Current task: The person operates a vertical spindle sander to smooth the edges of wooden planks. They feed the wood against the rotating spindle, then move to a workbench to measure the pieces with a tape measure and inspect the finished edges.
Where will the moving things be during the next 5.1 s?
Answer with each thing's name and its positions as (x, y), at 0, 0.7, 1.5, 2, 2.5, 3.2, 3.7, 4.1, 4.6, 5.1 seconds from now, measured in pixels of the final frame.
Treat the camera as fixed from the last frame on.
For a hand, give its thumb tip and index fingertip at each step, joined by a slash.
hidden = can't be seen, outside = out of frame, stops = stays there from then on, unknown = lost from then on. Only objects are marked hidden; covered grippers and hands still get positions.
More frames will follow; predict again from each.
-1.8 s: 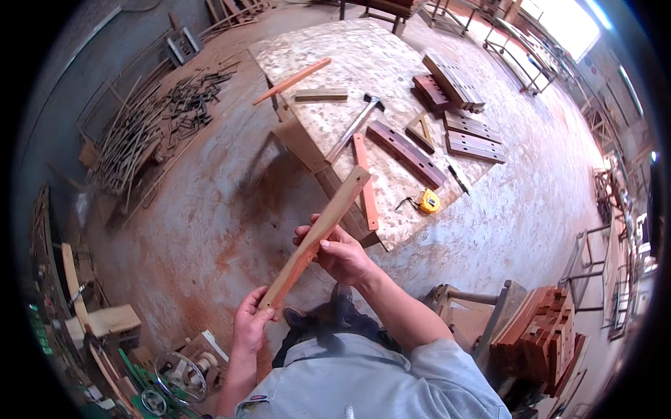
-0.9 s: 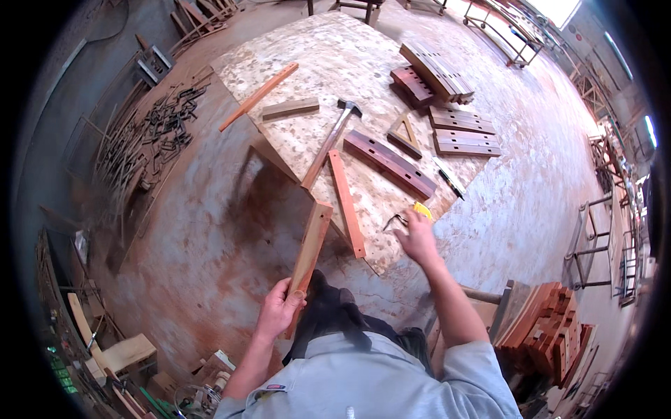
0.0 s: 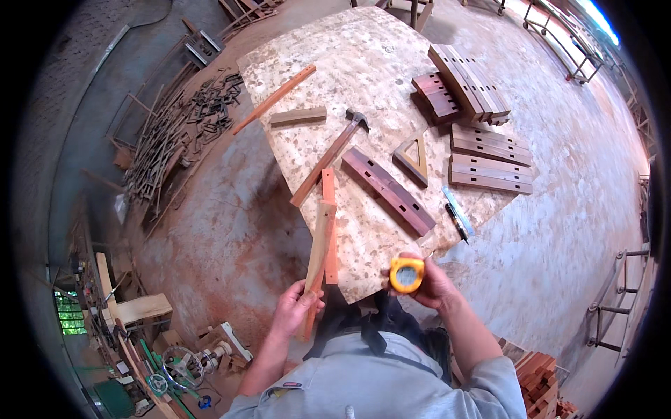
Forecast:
two-tone wooden slat with end holes: (318, 264) (321, 269) (311, 270) (303, 273) (316, 283) (317, 290) stops
yellow tape measure: (406, 274) (384, 311) (363, 293) (428, 260) (391, 259) (394, 261) stops
left hand: (312, 292)/(316, 284) (318, 300)/(319, 291) (305, 307)/(308, 298) (299, 309)/(301, 297) (311, 313)/(312, 304) (312, 316)/(314, 307) stops
right hand: (419, 260)/(400, 257) (382, 320)/(371, 304) (362, 306)/(357, 290) (412, 241)/(408, 247) (359, 232)/(347, 232) (362, 237)/(347, 233) stops

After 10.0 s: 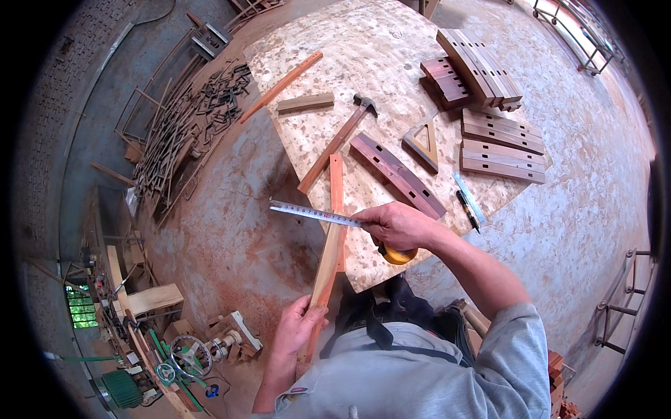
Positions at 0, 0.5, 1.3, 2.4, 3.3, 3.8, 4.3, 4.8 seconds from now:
two-tone wooden slat with end holes: (324, 283) (324, 284) (324, 286) (315, 272) (221, 242) (229, 257) (260, 266) (306, 244)
yellow tape measure: (397, 252) (397, 254) (396, 255) (413, 244) (410, 278) (361, 291) (368, 258) (412, 232)
left hand: (321, 306)/(321, 298) (320, 308)/(321, 299) (319, 309)/(322, 302) (310, 300)/(316, 295) (221, 247)/(233, 241) (226, 255)/(232, 245) (277, 265)/(267, 250) (232, 287)/(232, 266)
right hand: (366, 226)/(352, 220) (364, 227)/(351, 221) (365, 231)/(352, 224) (396, 212)/(393, 221) (395, 247)/(392, 253) (340, 258)/(327, 256) (354, 224)/(347, 227) (410, 197)/(401, 199)

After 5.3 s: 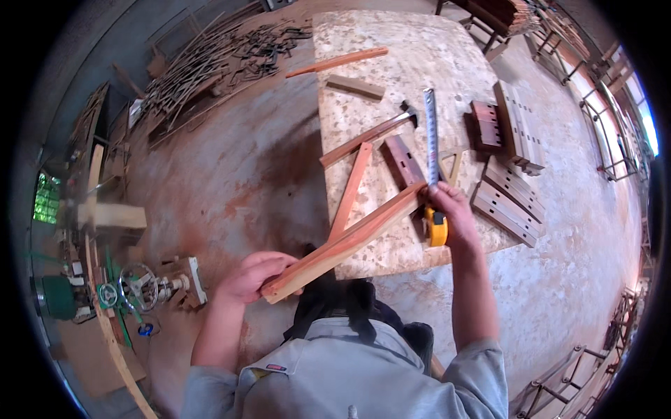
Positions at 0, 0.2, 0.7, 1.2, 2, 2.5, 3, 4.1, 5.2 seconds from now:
two-tone wooden slat with end holes: (348, 243) (352, 241) (329, 185) (307, 174) (337, 186) (340, 190) stops
yellow tape measure: (436, 225) (439, 209) (435, 216) (390, 276) (378, 289) (378, 291) (378, 292) hidden (376, 293)
left hand: (283, 261)/(300, 264) (304, 263)/(324, 269) (307, 210)/(320, 200) (298, 201)/(312, 199) (313, 208)/(330, 204) (316, 210)/(334, 206) stops
right hand: (434, 186)/(424, 190) (434, 171)/(425, 172) (436, 181)/(421, 180) (374, 245)/(370, 254) (347, 268)/(332, 263) stops

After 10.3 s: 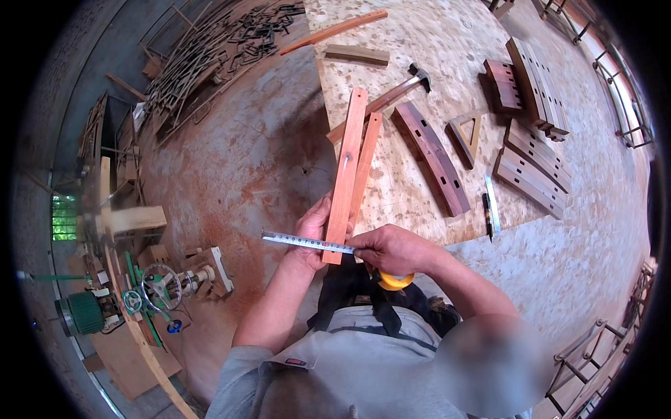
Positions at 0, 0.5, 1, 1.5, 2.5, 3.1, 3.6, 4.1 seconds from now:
two-tone wooden slat with end holes: (346, 174) (314, 163) (253, 203) (287, 219) (350, 237) (344, 249) (347, 252) (347, 254)
yellow tape measure: (394, 279) (401, 274) (382, 257) (382, 232) (408, 205) (428, 239) (431, 240) hidden
left hand: (326, 196)/(344, 189) (301, 193)/(318, 191) (282, 197)/(275, 184) (316, 213)/(310, 199) (355, 240)/(361, 228) (346, 252)/(349, 240) (349, 257)/(353, 244) (349, 258)/(353, 246)
right hand: (360, 254)/(345, 251) (377, 243)/(362, 239) (375, 215)/(362, 217) (379, 191)/(367, 190) (401, 161)/(387, 165) (407, 201)/(402, 207) (410, 202)/(402, 204) unknown

